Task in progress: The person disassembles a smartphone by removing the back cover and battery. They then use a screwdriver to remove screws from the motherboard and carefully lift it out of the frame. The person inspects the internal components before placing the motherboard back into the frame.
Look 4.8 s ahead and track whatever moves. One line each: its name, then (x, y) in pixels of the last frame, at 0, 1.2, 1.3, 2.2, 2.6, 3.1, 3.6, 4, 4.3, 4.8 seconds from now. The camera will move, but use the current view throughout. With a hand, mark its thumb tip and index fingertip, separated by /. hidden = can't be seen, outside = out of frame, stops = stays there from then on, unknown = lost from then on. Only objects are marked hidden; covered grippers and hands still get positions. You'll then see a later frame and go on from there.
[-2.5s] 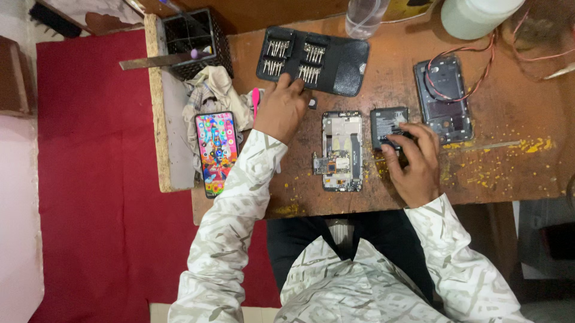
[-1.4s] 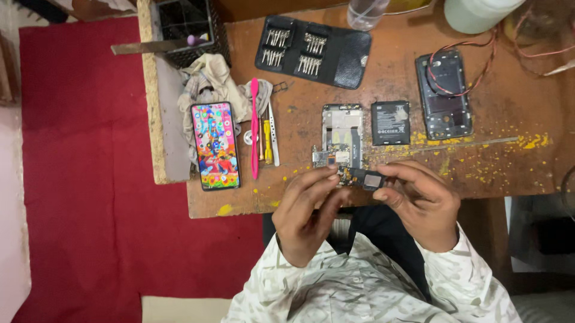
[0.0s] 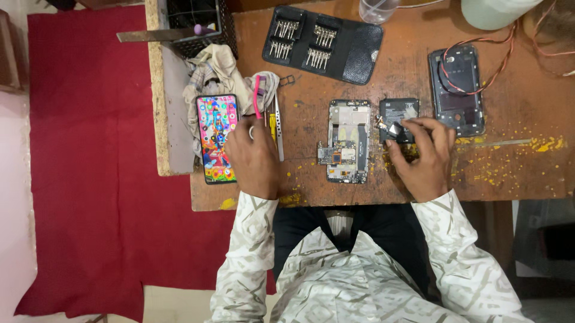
copper precision screwdriver: (266, 120) (266, 120) (266, 120) (266, 120) (257, 130) (263, 124) (261, 125) (245, 138) (239, 142) (289, 155)
left hand: (264, 129)/(260, 118) (275, 151)/(262, 143) (277, 158)/(258, 148) (261, 149)/(258, 135) (261, 147)/(254, 135) (267, 145)/(268, 132) (263, 143)/(263, 132) (244, 150)/(247, 140) (235, 155)/(242, 144) (291, 184)/(292, 161)
right hand: (392, 142)/(404, 123) (392, 145)/(393, 135) (385, 157)/(374, 145) (383, 157)/(371, 150) (321, 161)/(316, 148) (271, 125)/(264, 126) (271, 115)/(270, 123) (260, 114)/(260, 110) (255, 114)/(256, 106) (293, 143)/(289, 142)

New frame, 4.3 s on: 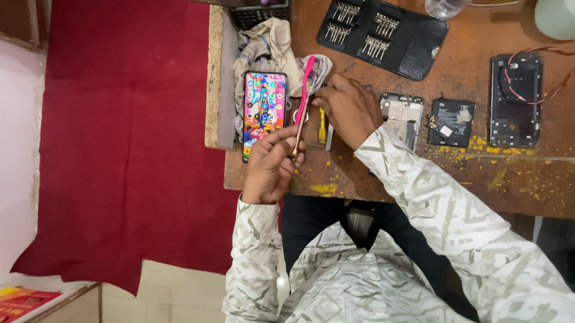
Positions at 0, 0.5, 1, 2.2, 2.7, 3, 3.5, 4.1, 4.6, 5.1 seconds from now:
copper precision screwdriver: (300, 128) (349, 149) (365, 92) (352, 33) (346, 33) (403, 41) (401, 48) stops
pink toothbrush: (303, 97) (303, 97) (303, 97) (303, 97) (303, 97) (303, 97) (320, 100) (307, 97) (304, 65) (304, 87)
left hand: (291, 141)/(298, 131) (346, 179)/(351, 156) (361, 112)/(368, 110) (332, 45)/(331, 40) (346, 43)/(335, 42) (406, 56)/(394, 58) (332, 101)/(326, 100) (308, 120)/(302, 124) (307, 90)/(310, 79) (341, 134)/(336, 124)
right hand: (316, 103)/(318, 94) (356, 137)/(347, 136) (477, 146)/(475, 140) (486, 158)/(490, 153) (486, 159)/(492, 154) (490, 158)/(493, 154) (487, 161)/(490, 156) (426, 164)/(432, 149) (356, 139)/(333, 129) (358, 145)/(344, 123)

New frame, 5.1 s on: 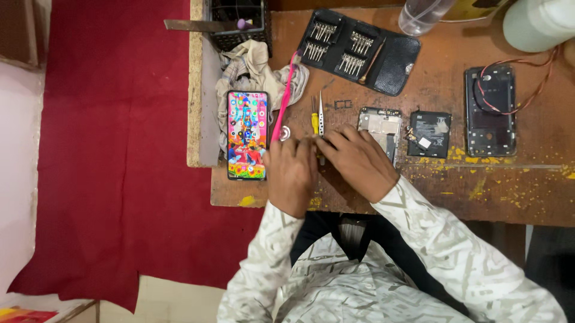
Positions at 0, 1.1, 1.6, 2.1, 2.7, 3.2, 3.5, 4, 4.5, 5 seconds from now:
pink toothbrush: (284, 102) (284, 102) (291, 86) (284, 74) (206, 1) (237, 4) (237, 4) (237, 4) (235, 10) outside
small yellow screwdriver: (314, 123) (331, 126) (285, 82) (287, 82) outside outside outside outside (231, 5) (248, 11)
left hand: (315, 149)/(309, 140) (332, 155)/(328, 133) (295, 120)/(292, 97) (288, 110)/(286, 89) (236, 11)/(231, 15) outside outside outside (221, 23)/outside outside
right hand: (334, 159)/(319, 138) (465, 187)/(465, 179) (466, 183)/(464, 176) (465, 183)/(465, 175) (466, 180)/(466, 173) stops

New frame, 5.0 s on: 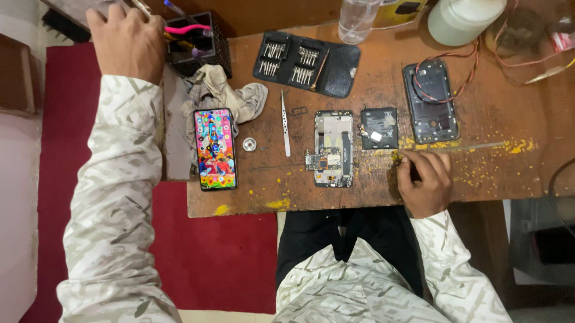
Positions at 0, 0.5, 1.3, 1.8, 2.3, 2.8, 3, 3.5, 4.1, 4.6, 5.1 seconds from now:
phone motherboard: (323, 161) (323, 161) (323, 161) (325, 163) (319, 154) (337, 137) (334, 126) (333, 120) stops
left hand: (148, 35)/(149, 38) (168, 32)/(180, 18) (307, 184)/(294, 162) (314, 180)/(306, 144) (308, 168)/(289, 127) (325, 151)/(313, 110) (321, 138)/(316, 104) (319, 131)/(316, 93) (307, 122)/(313, 106) (304, 128)/(316, 101) (316, 124)/(316, 96)
right hand: (406, 160)/(405, 152) (406, 161)/(404, 153) (402, 163)/(400, 155) (402, 164)/(402, 158) (350, 167)/(350, 149) (356, 151)/(357, 132) (354, 142)/(356, 126) (355, 133)/(355, 124) (356, 140)/(354, 130) (357, 142)/(354, 130) (351, 145)/(354, 129)

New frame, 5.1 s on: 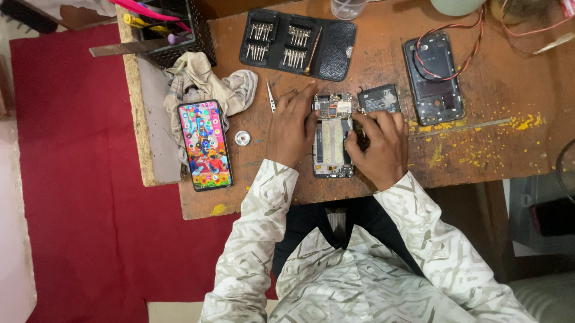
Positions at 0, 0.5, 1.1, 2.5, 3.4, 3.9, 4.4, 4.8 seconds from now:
left hand: (315, 113)/(313, 82) (313, 113)/(312, 83) (315, 111)/(314, 86) (308, 111)/(308, 97) stops
right hand: (353, 133)/(355, 116) (351, 132)/(354, 121) (352, 101)/(348, 86) (352, 127)/(347, 111) (347, 123)/(342, 103) (348, 122)/(340, 101) (345, 129)/(342, 103) (344, 131)/(343, 105)

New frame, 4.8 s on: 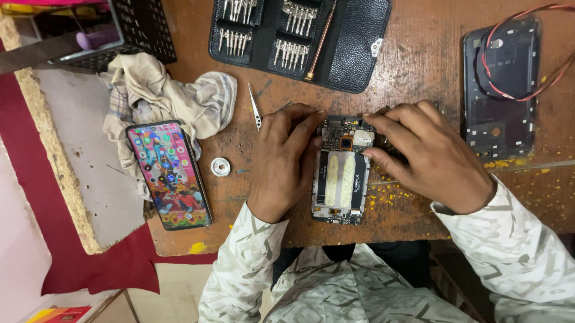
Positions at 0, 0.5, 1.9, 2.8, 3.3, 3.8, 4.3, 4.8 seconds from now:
phone motherboard: (348, 135) (346, 136) (356, 139) (350, 138) (346, 137) (349, 146) (355, 145) (358, 142)
left hand: (313, 139)/(321, 111) (303, 144)/(318, 110) (315, 153)/(315, 139) (312, 149)/(316, 136) (306, 153)/(330, 114) (309, 154)/(331, 127) (313, 153)/(337, 126) (314, 152)/(340, 121)
right hand: (367, 158)/(369, 119) (369, 158)/(371, 121) (378, 166)/(392, 133) (379, 151)/(381, 128) (368, 160)/(372, 125) (376, 180)/(390, 141) (387, 177)/(393, 174) (409, 140)/(412, 123)

